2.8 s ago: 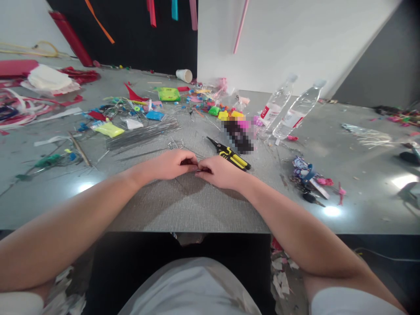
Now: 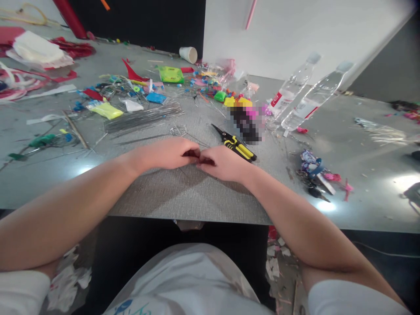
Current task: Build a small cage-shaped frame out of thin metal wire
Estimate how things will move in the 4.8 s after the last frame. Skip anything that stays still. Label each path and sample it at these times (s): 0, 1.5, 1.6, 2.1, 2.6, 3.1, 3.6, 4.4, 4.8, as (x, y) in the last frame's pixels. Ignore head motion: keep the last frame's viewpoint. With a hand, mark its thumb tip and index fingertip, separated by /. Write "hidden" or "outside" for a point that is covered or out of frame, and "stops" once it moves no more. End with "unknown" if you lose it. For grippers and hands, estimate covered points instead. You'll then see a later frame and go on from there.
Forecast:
small bent wire cage frame: (199, 157) (199, 158) (199, 158) (199, 158) (199, 158) (199, 158) (200, 157) (195, 149) (194, 147)
left hand: (195, 161)/(195, 163) (194, 162)/(195, 163) (195, 161)/(195, 163) (196, 161)/(195, 163) (193, 162)/(193, 164) (195, 163)/(194, 164) (193, 160)/(194, 163) (191, 152)/(189, 155) (191, 151)/(189, 154)
right hand: (199, 166)/(203, 168) (199, 166)/(203, 168) (199, 166)/(203, 168) (199, 166)/(203, 168) (199, 166)/(202, 168) (200, 166)/(201, 168) (202, 166)/(202, 167) (198, 177)/(202, 170) (202, 162)/(205, 166)

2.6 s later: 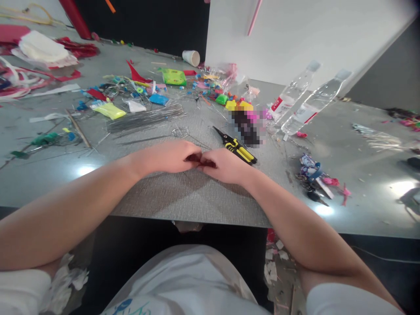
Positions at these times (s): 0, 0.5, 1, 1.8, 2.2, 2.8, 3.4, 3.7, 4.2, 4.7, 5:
small bent wire cage frame: (201, 160) (201, 160) (201, 159) (197, 151) (196, 149) (197, 147) (203, 154) (202, 150) (201, 148) (197, 143) (195, 140)
left hand: (195, 164)/(195, 166) (196, 164)/(195, 165) (195, 162)/(196, 165) (193, 154)/(191, 157) (193, 153)/(191, 155) (193, 151)/(193, 153) (199, 159)/(202, 159) (198, 158)/(203, 157) (202, 149)/(204, 147) (200, 144)/(202, 137) (197, 139)/(201, 131)
right hand: (201, 168)/(204, 169) (202, 167)/(203, 169) (203, 168)/(203, 168) (200, 178)/(203, 172) (203, 163)/(206, 168) (206, 167)/(207, 170) (212, 155)/(210, 158) (213, 145)/(209, 148) (212, 142)/(212, 142) (218, 144)/(215, 140) (206, 166)/(204, 170)

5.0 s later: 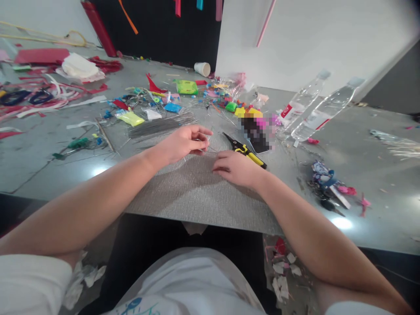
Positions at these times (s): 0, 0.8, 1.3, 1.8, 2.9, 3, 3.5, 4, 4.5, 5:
small bent wire cage frame: (207, 145) (205, 141) (206, 146) (207, 139) (207, 144) (208, 144) (195, 126) (192, 131) (196, 131) (213, 146)
left hand: (209, 144)/(212, 136) (206, 139)/(207, 130) (209, 143)/(209, 135) (210, 136)/(208, 128) (208, 145)/(209, 136) (209, 144)/(209, 134) (198, 121)/(193, 119) (194, 119)/(188, 118) (201, 129)/(196, 129) (213, 153)/(212, 153)
right hand: (216, 170)/(214, 174) (235, 228)/(232, 221) (239, 231)/(233, 232) (218, 148)/(220, 151) (204, 159)/(204, 157) (205, 159)/(206, 156) (212, 145)/(215, 146) (192, 137)/(196, 137) (210, 126)/(214, 126) (214, 138)/(216, 141)

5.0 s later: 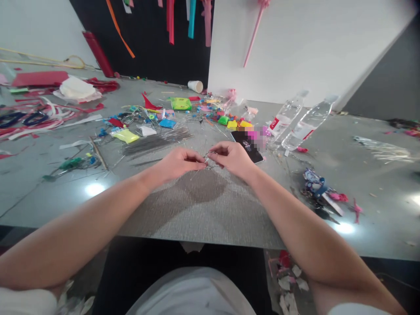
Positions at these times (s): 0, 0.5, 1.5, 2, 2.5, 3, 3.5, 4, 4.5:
small bent wire cage frame: (207, 161) (199, 152) (202, 153) (202, 155) (199, 148) (198, 141) (198, 143) (200, 143) (202, 146)
short thin metal wire: hidden hidden (236, 223) (208, 223) (209, 165) (204, 136) (204, 139) (207, 144) (208, 150)
left hand: (207, 168)/(206, 167) (200, 154)/(199, 153) (204, 157)/(202, 156) (204, 159)/(202, 158) (197, 152)/(197, 152) (199, 147)/(197, 149) (199, 148)/(197, 149) (199, 150)/(197, 149) (201, 152)/(199, 151)
right hand: (207, 154)/(209, 155) (222, 173)/(225, 176) (240, 247)/(232, 247) (219, 242)/(211, 238) (213, 163)/(213, 167) (207, 135)/(208, 137) (209, 138)/(210, 141) (214, 144)/(213, 147) (217, 154)/(219, 157)

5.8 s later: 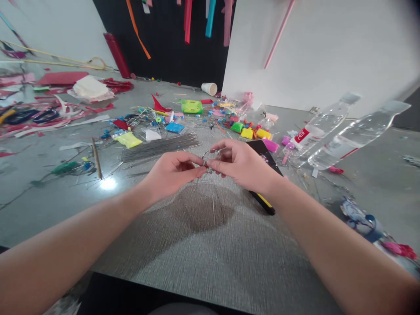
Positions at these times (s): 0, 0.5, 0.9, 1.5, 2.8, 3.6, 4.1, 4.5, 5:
small bent wire cage frame: (209, 161) (210, 158) (211, 157) (213, 150) (197, 156) (197, 157) (198, 155) stops
short thin metal wire: hidden hidden hidden hidden hidden (201, 172) (202, 171) (202, 170) (202, 162)
left hand: (208, 170)/(205, 170) (206, 168)/(205, 167) (206, 168)/(206, 166) (210, 177)/(211, 172) (198, 158)/(197, 158) (198, 157)/(198, 160) (198, 156)/(197, 156) stops
right hand: (206, 164)/(209, 155) (204, 163)/(211, 157) (210, 163)/(214, 154) (210, 150)/(222, 139) (205, 174)/(204, 164) (198, 166)/(208, 165) (212, 162)/(206, 164) (211, 166)/(204, 165) (209, 158)/(205, 162)

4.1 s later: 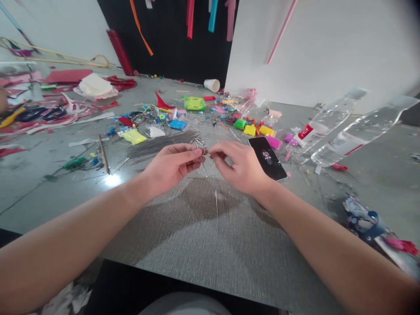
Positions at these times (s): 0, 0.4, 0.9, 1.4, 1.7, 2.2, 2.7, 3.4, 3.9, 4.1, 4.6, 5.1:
short thin metal wire: (205, 166) (205, 166) (206, 157) (207, 156) (206, 155) (208, 158) (204, 160) (204, 158) (208, 165) (210, 167) (207, 166) (202, 165)
left hand: (202, 152)/(201, 152) (201, 152)/(200, 153) (201, 150)/(200, 152) (203, 153)/(199, 152) (202, 152)/(198, 152) (203, 159)/(200, 157) (200, 155)/(198, 153) (202, 154)/(198, 154) (204, 159)/(199, 157) (205, 161)/(199, 160) (205, 158)/(201, 157) (201, 150)/(198, 152)
right hand: (216, 158)/(210, 160) (215, 161)/(207, 160) (213, 154)/(209, 158) (216, 159)/(211, 164) (210, 157)/(206, 160) (208, 161)/(210, 162) (203, 158)/(208, 164) (204, 165)/(208, 164) (198, 168)/(209, 171) (197, 168)/(209, 172) (199, 166)/(209, 170) (199, 170)/(204, 169)

